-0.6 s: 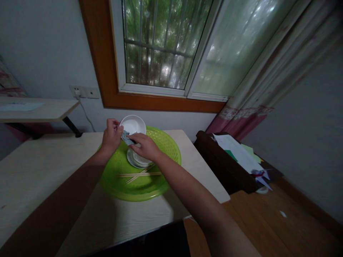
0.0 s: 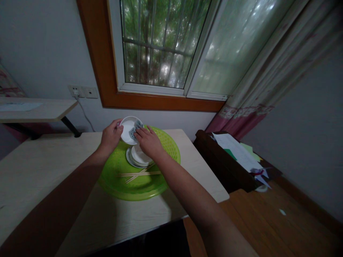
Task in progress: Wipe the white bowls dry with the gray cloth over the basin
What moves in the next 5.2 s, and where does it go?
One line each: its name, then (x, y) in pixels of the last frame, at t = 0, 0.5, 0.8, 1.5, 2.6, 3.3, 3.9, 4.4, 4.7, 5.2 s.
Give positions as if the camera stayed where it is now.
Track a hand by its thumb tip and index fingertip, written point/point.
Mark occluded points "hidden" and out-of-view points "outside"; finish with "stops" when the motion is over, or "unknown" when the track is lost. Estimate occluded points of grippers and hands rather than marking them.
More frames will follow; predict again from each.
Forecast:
gray cloth: (136, 131) (132, 135) (129, 137) (134, 136) (134, 132) (127, 136) (135, 134) (137, 132) (134, 134) (129, 135)
left hand: (122, 126)/(123, 120) (122, 128)/(116, 115) (124, 129)/(118, 116) (123, 127)/(120, 119) (121, 123)/(117, 127) (120, 124)/(117, 123) (120, 123)/(120, 119) (123, 124)/(122, 129) (121, 125)/(121, 126) (124, 126)/(123, 122)
right hand: (139, 139)/(133, 135) (132, 148)/(128, 139) (130, 148)/(124, 135) (132, 143)/(129, 141) (137, 140)/(135, 140) (128, 154)/(120, 140) (134, 142)/(132, 139) (137, 140)/(136, 139) (138, 141)/(134, 141) (130, 150)/(123, 136)

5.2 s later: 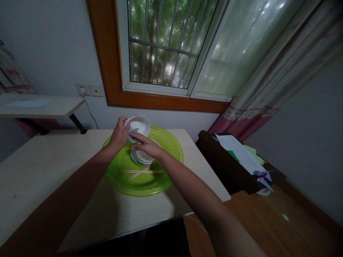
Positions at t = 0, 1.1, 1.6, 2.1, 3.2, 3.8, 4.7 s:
gray cloth: (133, 133) (135, 133) (134, 132) (134, 136) (135, 133) (140, 127) (133, 133)
right hand: (134, 148)/(127, 134) (138, 146)/(132, 138) (136, 146)/(131, 126) (138, 145)/(130, 142) (127, 150)/(127, 137) (131, 143)/(137, 133) (131, 155)/(127, 135)

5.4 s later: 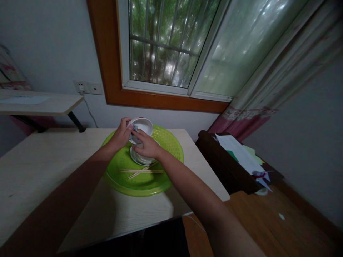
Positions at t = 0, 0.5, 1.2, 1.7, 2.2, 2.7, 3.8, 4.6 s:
white bowl with flower print: (140, 131) (133, 126) (137, 128) (141, 132) (141, 130) (137, 125) (141, 127) (135, 126)
gray cloth: (136, 132) (137, 129) (152, 127) (155, 126) (155, 124) (138, 122) hidden (143, 121)
left hand: (131, 125)/(131, 121) (125, 120)/(123, 117) (125, 121)/(125, 119) (135, 129)/(133, 121) (130, 130)/(135, 122) (127, 132)/(134, 119) (132, 131)/(135, 125) (127, 132)/(129, 125)
right hand: (133, 148)/(130, 130) (141, 139)/(136, 134) (144, 131)/(147, 130) (150, 130)/(148, 129) (151, 129)/(149, 124) (144, 132)/(134, 127) (150, 130)/(146, 126) (147, 130)/(141, 123)

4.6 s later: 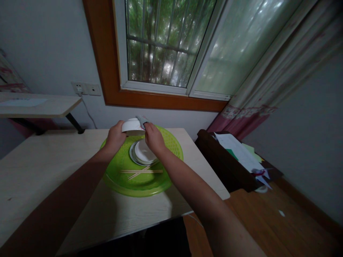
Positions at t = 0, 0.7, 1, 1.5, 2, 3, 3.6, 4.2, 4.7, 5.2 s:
white bowl with flower print: (134, 126) (131, 124) (132, 124) (134, 127) (132, 125) (134, 127) (137, 129) (140, 129) (140, 129) (137, 128)
gray cloth: (142, 121) (141, 122) (140, 123) (133, 124) (143, 124) (137, 127) (141, 126) (152, 126) (151, 123) (146, 123)
left hand: (126, 132)/(128, 125) (122, 130)/(123, 123) (122, 131)/(125, 123) (123, 131)/(128, 124) (122, 131)/(125, 123) (123, 131)/(128, 123) (126, 131)/(132, 124) (130, 129)/(133, 121) (131, 130)/(131, 128) (126, 132)/(130, 126)
right hand: (146, 130)/(140, 124) (145, 134)/(138, 122) (144, 133)/(137, 124) (140, 136)/(131, 128) (143, 132)/(142, 125) (139, 138)/(136, 128) (148, 132)/(141, 120) (151, 131)/(147, 126) (151, 130)/(148, 127) (151, 131)/(145, 119)

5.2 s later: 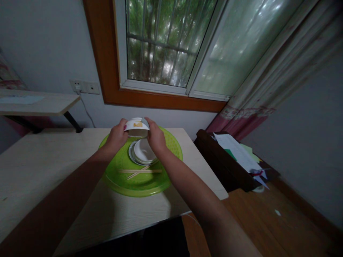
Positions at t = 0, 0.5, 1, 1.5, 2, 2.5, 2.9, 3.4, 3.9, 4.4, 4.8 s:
right hand: (150, 131)/(145, 118) (149, 130)/(142, 117) (149, 130)/(145, 119) (148, 130)/(141, 116) (149, 130)/(141, 118) (149, 131)/(144, 120) (149, 130)/(140, 119) (147, 128)/(144, 123) (147, 129)/(139, 124) (145, 128)/(144, 129) (146, 126)/(147, 130)

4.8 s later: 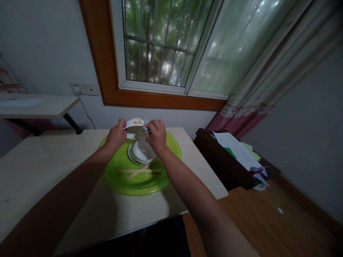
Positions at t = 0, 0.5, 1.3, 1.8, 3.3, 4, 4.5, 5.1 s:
gray cloth: (146, 127) (145, 126) (142, 126) (149, 128) hidden hidden (133, 126) (146, 127)
right hand: (145, 126)/(145, 130) (146, 128)/(143, 126) (148, 130)/(140, 123) (146, 126)/(147, 125) (151, 131)/(146, 124) (150, 130)/(146, 122) (137, 137)/(127, 125) (147, 133)/(144, 121)

